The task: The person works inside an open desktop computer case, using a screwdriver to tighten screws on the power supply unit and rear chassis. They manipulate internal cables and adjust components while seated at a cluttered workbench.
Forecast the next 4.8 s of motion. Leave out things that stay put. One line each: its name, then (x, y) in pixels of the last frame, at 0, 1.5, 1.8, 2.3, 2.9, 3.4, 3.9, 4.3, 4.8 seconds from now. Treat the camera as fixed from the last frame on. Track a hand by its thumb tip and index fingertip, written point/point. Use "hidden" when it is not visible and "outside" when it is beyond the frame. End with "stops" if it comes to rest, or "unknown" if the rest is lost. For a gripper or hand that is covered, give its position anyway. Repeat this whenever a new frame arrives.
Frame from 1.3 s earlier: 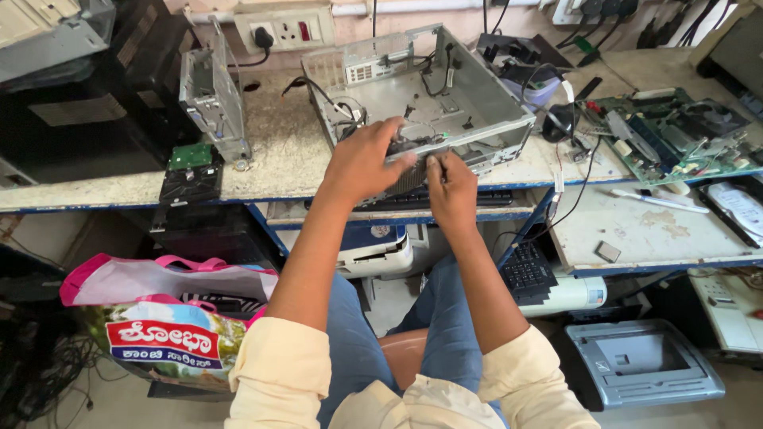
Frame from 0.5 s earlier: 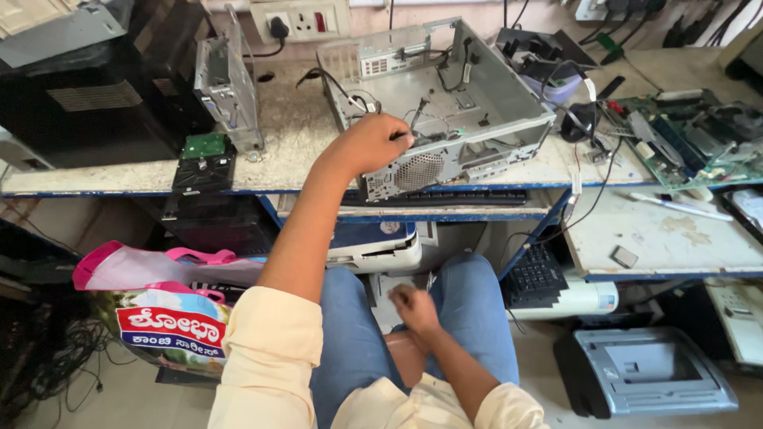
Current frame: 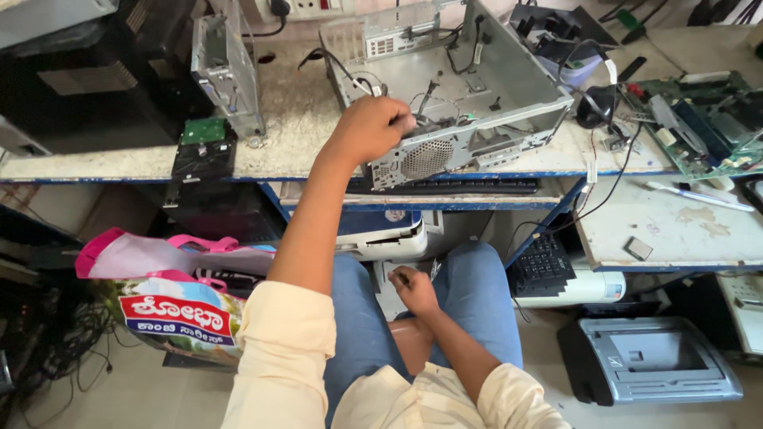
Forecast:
left hand: (412, 123)/(401, 128) (428, 122)/(407, 135) (429, 122)/(409, 134) (432, 120)/(410, 130) (431, 119)/(408, 130) (431, 117)/(409, 128) (434, 113)/(411, 121) (431, 107)/(407, 118) (429, 106)/(412, 114)
right hand: (390, 275)/(392, 277) (406, 181)/(403, 195) (408, 180)/(405, 198) (408, 182)/(405, 200) (408, 178)/(405, 196) (411, 182)/(411, 198) (408, 187)/(411, 192) (410, 178)/(403, 193) (409, 177)/(408, 197)

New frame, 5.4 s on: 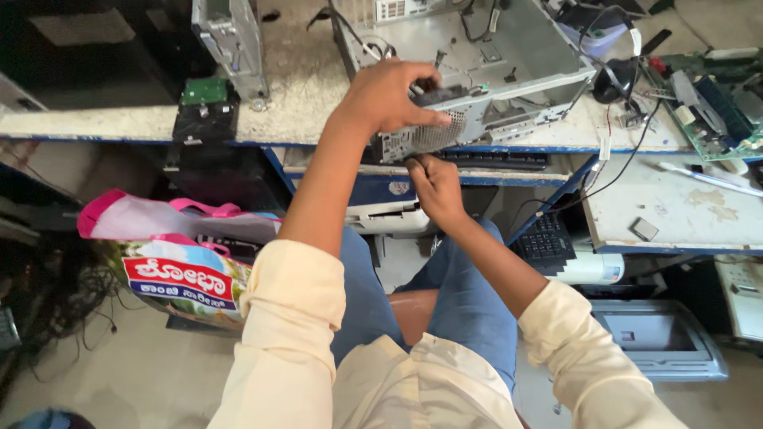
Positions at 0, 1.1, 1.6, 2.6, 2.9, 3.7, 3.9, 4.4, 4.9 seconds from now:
black case cooling fan: (439, 95) (436, 91) (454, 95) (460, 94) (446, 99) (446, 103) stops
left hand: (446, 128)/(433, 88) (448, 119)/(428, 87) (444, 97)/(441, 94) (452, 98)/(454, 83) (453, 110)/(462, 95) (449, 110)/(466, 93) (450, 113)/(470, 91) (451, 123)/(468, 91) (449, 123)/(469, 93)
right hand: (411, 161)/(418, 174) (361, 232)/(368, 232) (504, 100)/(505, 91) (481, 107)/(479, 98) (475, 120)/(478, 99) (464, 117)/(470, 111) (465, 116)/(472, 107) (472, 110)/(481, 105) (470, 117)/(477, 123)

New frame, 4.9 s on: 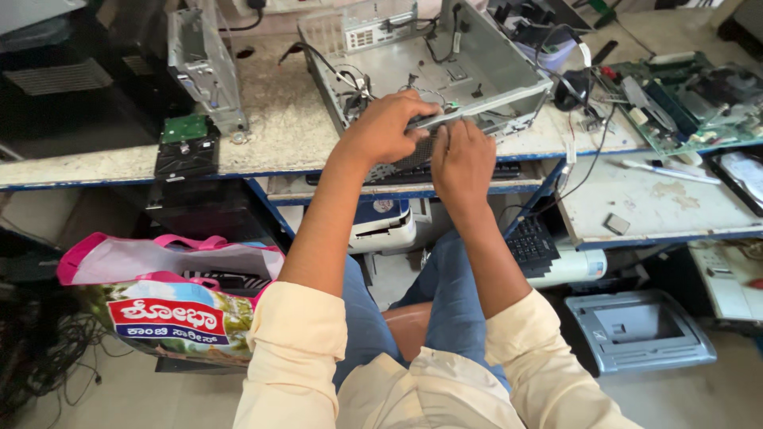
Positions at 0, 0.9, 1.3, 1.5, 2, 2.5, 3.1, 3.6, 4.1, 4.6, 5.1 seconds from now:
black case cooling fan: (423, 119) (434, 113) hidden hidden hidden hidden (424, 114) (406, 122) stops
left hand: (423, 136)/(439, 108) (431, 130)/(428, 110) (433, 134)/(431, 114) (429, 131)/(435, 102) (430, 131)/(428, 117) (419, 139)/(431, 113) (441, 114)/(427, 117) (392, 131)/(389, 129) (393, 126)/(394, 119) (390, 128)/(391, 121) (381, 135)/(395, 122)
right hand: (441, 130)/(448, 135) (445, 134)/(448, 144) (443, 135)/(447, 144) (441, 136)/(445, 144) (448, 131)/(442, 144) (454, 114)/(451, 126) (431, 192)/(420, 211) (375, 268)/(382, 280) stops

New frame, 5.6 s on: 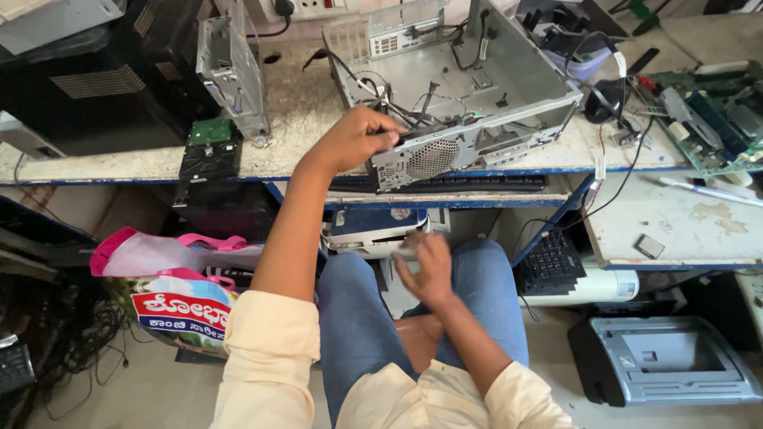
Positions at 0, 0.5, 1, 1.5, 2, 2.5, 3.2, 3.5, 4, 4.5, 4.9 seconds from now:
black case cooling fan: (422, 131) (406, 135) (412, 138) (410, 138) (415, 138) (425, 134) (426, 135) (426, 134) (428, 133) (442, 130) (440, 130)
left hand: (397, 141)/(405, 139) (402, 166)/(400, 137) (404, 161)/(396, 143) (404, 163)/(393, 145) (404, 162)/(396, 142) (435, 158)/(393, 156) (437, 162)/(393, 156) (437, 161)/(394, 153) (446, 161)/(401, 148) (439, 124)/(399, 148) (436, 125)/(397, 153)
right hand: (394, 253)/(402, 244) (410, 173)/(408, 124) (414, 167)/(412, 132) (414, 163)/(413, 130) (443, 159)/(456, 156) (421, 218)/(425, 223) (419, 199)/(423, 200) (411, 197)/(417, 192) (409, 190)/(415, 190) stops

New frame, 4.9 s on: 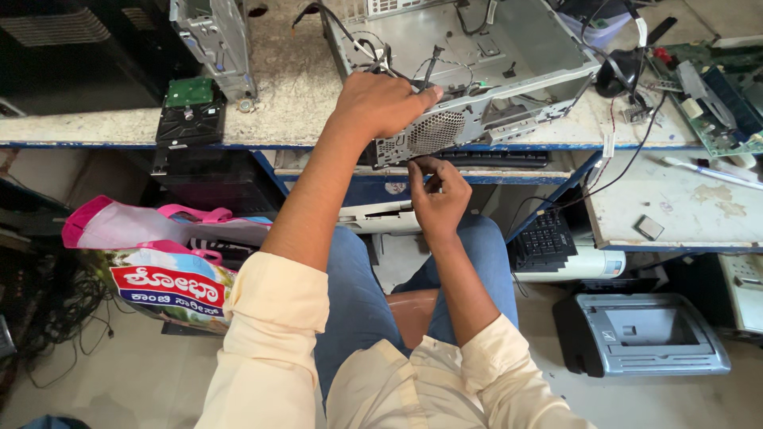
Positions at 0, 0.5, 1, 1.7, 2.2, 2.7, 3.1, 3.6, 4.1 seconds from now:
black case cooling fan: (442, 98) (442, 98) (443, 97) (445, 97) (441, 94) (443, 98) (445, 96) (445, 97) (426, 87)
left hand: (439, 93)/(394, 123) (438, 89)/(395, 118) (438, 89)/(396, 118) (438, 88)/(392, 122) (436, 94)/(409, 111) (438, 93)/(399, 120) stops
right hand: (413, 164)/(418, 163) (412, 166)/(418, 164) (411, 167)/(416, 165) (396, 218)/(400, 216) (397, 226)/(401, 224) stops

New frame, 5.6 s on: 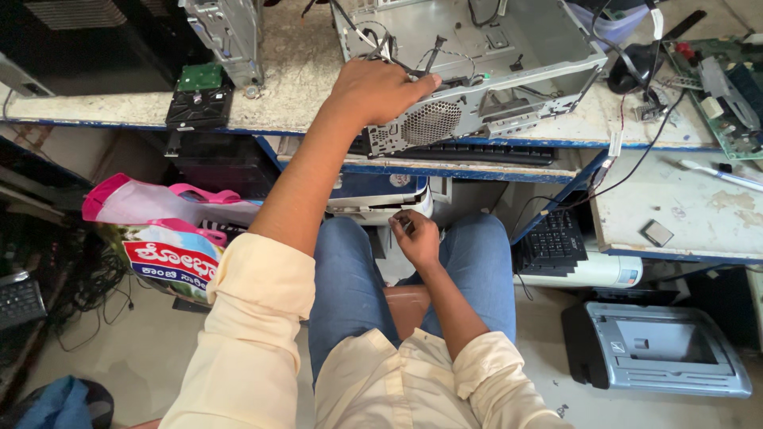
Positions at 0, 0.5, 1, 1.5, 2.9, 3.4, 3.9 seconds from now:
right hand: (392, 221)/(396, 218) (392, 221)/(396, 220) (393, 216)/(397, 213) (392, 181)/(410, 149) (395, 180)/(405, 151) (394, 188)/(404, 159) (398, 192)/(403, 182)

